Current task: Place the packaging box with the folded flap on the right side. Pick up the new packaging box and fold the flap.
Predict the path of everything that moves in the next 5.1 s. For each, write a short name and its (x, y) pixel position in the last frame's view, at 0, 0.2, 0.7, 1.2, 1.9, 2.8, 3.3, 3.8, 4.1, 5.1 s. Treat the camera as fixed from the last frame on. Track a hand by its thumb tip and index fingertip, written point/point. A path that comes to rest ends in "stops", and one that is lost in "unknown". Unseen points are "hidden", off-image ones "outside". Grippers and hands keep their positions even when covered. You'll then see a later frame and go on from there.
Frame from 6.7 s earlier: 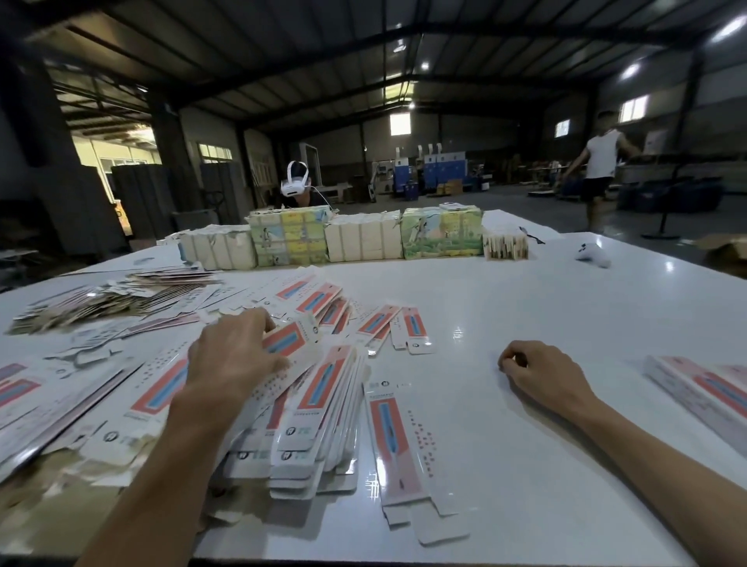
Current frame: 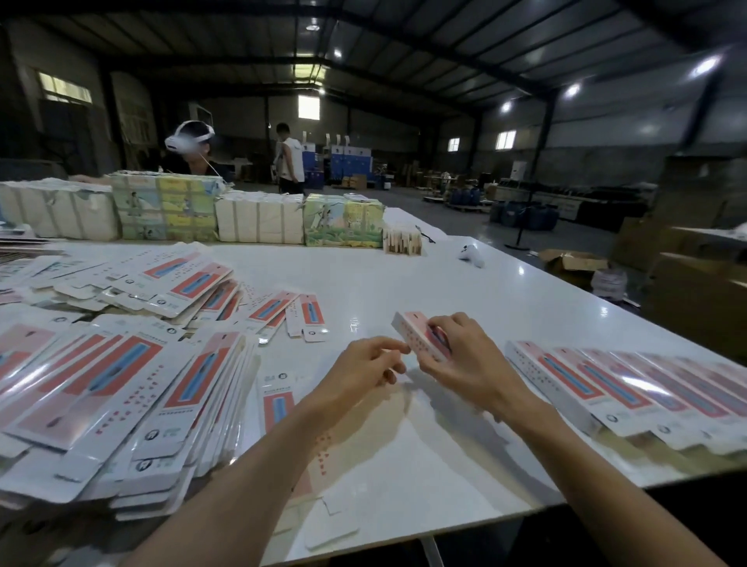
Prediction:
white and pink packaging box: (434, 345) (520, 382) (579, 390) stops
white and pink packaging box: (286, 427) (286, 427) (286, 427) (286, 427) (304, 456) (393, 351) (372, 377) (373, 382) (360, 369) (376, 378)
left hand: (395, 349)/(411, 348) (400, 363)/(420, 365) (402, 366)/(422, 371) (402, 322)/(411, 335) (272, 463)/(337, 423) (381, 317)/(382, 322) (362, 309)/(380, 339) (380, 309)/(399, 347) (368, 315)/(386, 347) (408, 355)/(376, 307)
right hand: (415, 354)/(424, 325) (494, 370)/(497, 358) (512, 354)/(517, 345) (393, 352)/(401, 360) (395, 351)/(386, 351) (419, 333)/(406, 335) (388, 315)/(381, 305) (389, 315)/(382, 323) (382, 315)/(381, 303) (392, 311)/(388, 319)

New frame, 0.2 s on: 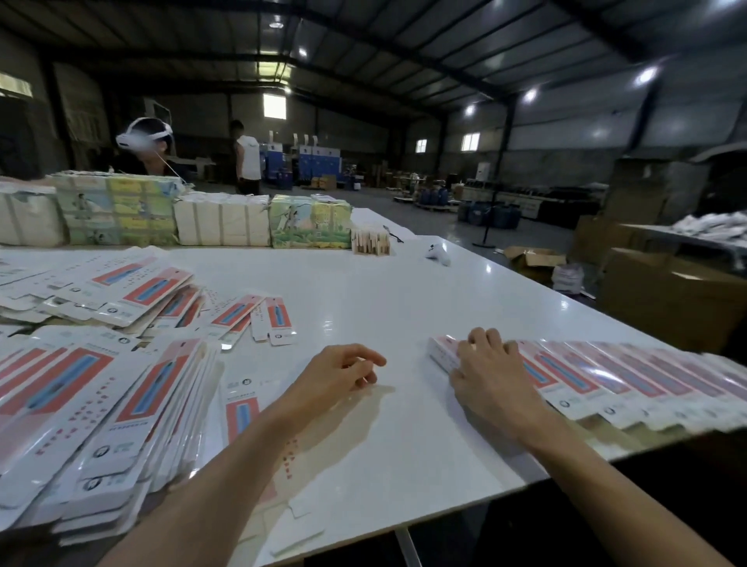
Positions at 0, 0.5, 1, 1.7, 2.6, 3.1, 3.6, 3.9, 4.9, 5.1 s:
white and pink packaging box: (473, 374) (526, 378) stops
white and pink packaging box: (249, 430) (249, 430) (249, 430) (269, 461) (359, 350) (338, 377) (338, 382) (325, 370) (342, 378) (344, 380)
left hand: (366, 362)/(386, 363) (368, 365)/(388, 369) (366, 322)/(376, 334) (235, 471)/(303, 426) (346, 317)/(347, 322) (327, 310)/(347, 340) (344, 309)/(365, 347) (333, 315)/(352, 347) (374, 354)/(341, 307) (379, 358)/(348, 310)
right hand: (457, 364)/(461, 353) (473, 348)/(478, 339) (360, 352)/(367, 359) (362, 351)/(354, 351) (385, 331)/(372, 334) (354, 316)/(346, 306) (354, 315)/(348, 323) (347, 315)/(346, 303) (357, 311)/(353, 319) (372, 310)/(364, 305)

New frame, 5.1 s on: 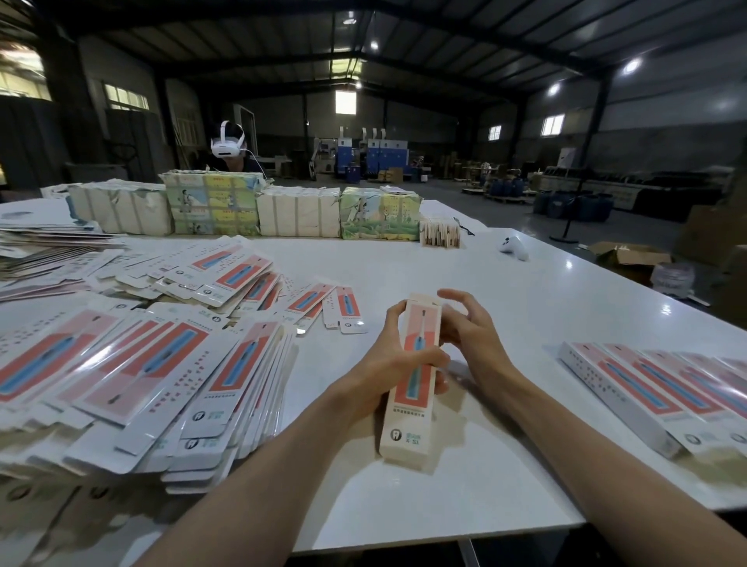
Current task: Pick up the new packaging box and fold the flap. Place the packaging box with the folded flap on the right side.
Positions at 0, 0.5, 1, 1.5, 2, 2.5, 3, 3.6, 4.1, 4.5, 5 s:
white and pink packaging box: (413, 374) (412, 378) (418, 380) (409, 376) (425, 360) (487, 348) (612, 392) stops
white and pink packaging box: (160, 359) (160, 359) (160, 359) (160, 359) (160, 359) (160, 359) (160, 359) (160, 359) (160, 354) (171, 348) (371, 287)
left hand: (450, 354)/(418, 303) (453, 360)/(424, 304) (457, 362)/(419, 292) (447, 351)/(415, 297) (421, 306)/(423, 312) (441, 349)/(450, 362) (443, 374)/(457, 379) (419, 347)/(429, 351) (206, 395)/(160, 339) (201, 374)/(162, 334) (378, 276)/(369, 293)
right hand: (443, 303)/(435, 298) (445, 299)/(432, 308) (443, 303)/(431, 305) (427, 307)/(421, 302) (422, 311)/(413, 298) (464, 348)/(466, 307) (583, 374)/(592, 355) (448, 338)/(442, 339) (441, 346)/(433, 351) (438, 349)/(432, 356) (448, 311)/(437, 329)

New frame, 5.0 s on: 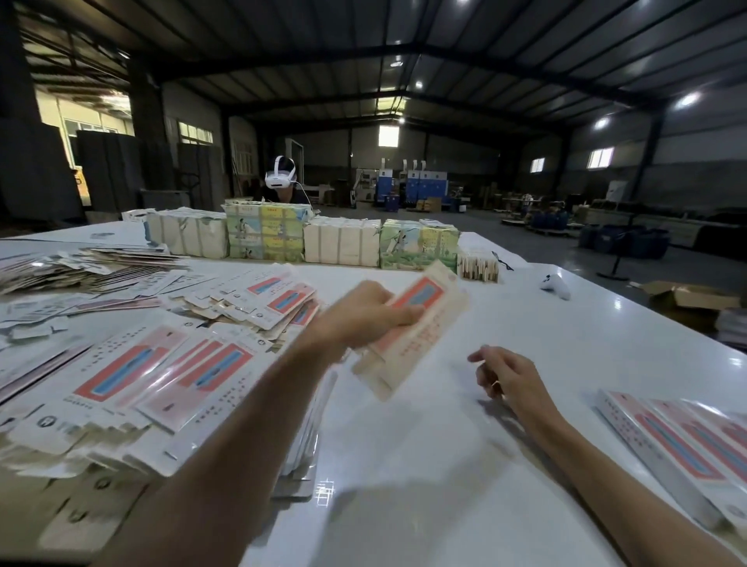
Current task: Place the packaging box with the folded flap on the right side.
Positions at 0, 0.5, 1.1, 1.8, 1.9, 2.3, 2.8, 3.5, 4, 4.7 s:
white and pink packaging box: (411, 321) (454, 382) (414, 344) (446, 413) (447, 414) (447, 417) (438, 414) (453, 401) (445, 406) (445, 416)
left hand: (419, 312)/(409, 327) (433, 340)/(457, 385) (410, 326)/(417, 313) (430, 339)/(472, 386) (433, 338)/(472, 389) (431, 339)/(463, 384) (456, 336)/(471, 398) (430, 337)/(430, 319) (479, 385)/(447, 334) (484, 397)/(457, 348)
right hand: (485, 348)/(473, 365) (490, 352)/(492, 367) (459, 356)/(443, 365) (469, 350)/(461, 331) (464, 349)/(455, 336) (456, 355)/(449, 344) (465, 344)/(451, 350) (463, 341)/(471, 326) (463, 353)/(455, 345) (482, 337)/(461, 343)

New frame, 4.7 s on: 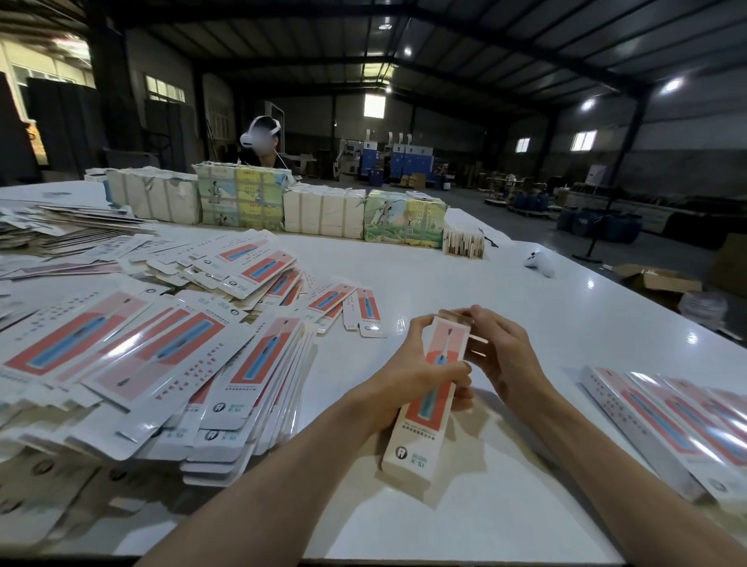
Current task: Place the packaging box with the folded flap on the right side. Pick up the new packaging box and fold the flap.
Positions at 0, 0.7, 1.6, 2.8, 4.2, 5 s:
white and pink packaging box: (430, 392) (451, 400) (425, 394) (614, 413) (671, 415) (671, 415)
white and pink packaging box: (172, 350) (172, 350) (172, 350) (172, 350) (176, 345) (419, 317)
left hand: (472, 373)/(445, 323) (478, 386)/(447, 312) (465, 363)/(437, 312) (455, 385)/(463, 388) (211, 380)/(167, 320) (429, 308)/(420, 314)
right hand: (472, 311)/(449, 317) (469, 320)/(456, 324) (455, 326)/(446, 321) (573, 391)/(585, 376) (478, 366)/(477, 378) (504, 320)/(483, 344)

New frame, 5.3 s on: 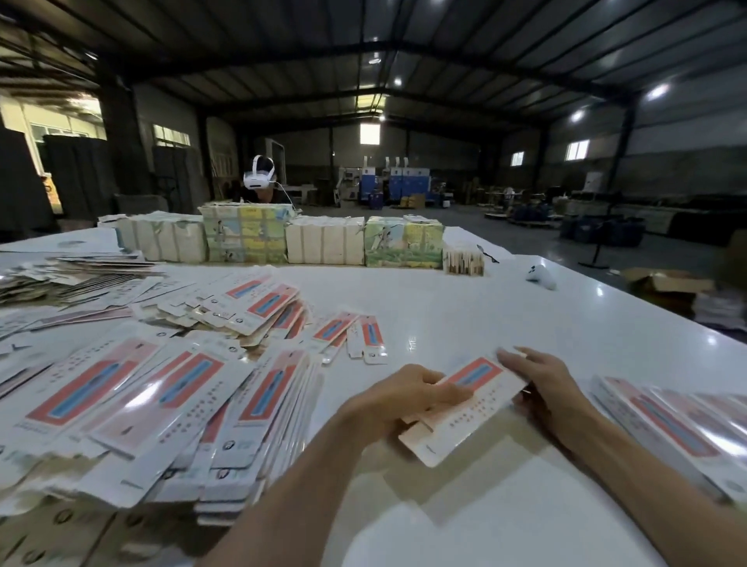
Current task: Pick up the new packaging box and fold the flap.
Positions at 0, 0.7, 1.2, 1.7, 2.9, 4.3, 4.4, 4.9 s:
white and pink packaging box: (463, 395) (423, 357) (437, 397) (439, 402) (435, 402) (443, 418) (442, 418) (435, 414)
left hand: (472, 383)/(464, 398) (398, 332)/(418, 330) (416, 337)/(456, 368) (441, 339)/(468, 386) (470, 383)/(430, 326) (487, 407)/(452, 335) (486, 407)/(455, 336) (475, 391)/(441, 332)
right hand: (494, 350)/(496, 369) (465, 372)/(446, 390) (444, 342)/(440, 330) (464, 337)/(455, 348) (452, 348)/(446, 334) (474, 343)/(457, 341) (475, 343)/(456, 342) (458, 347)/(451, 337)

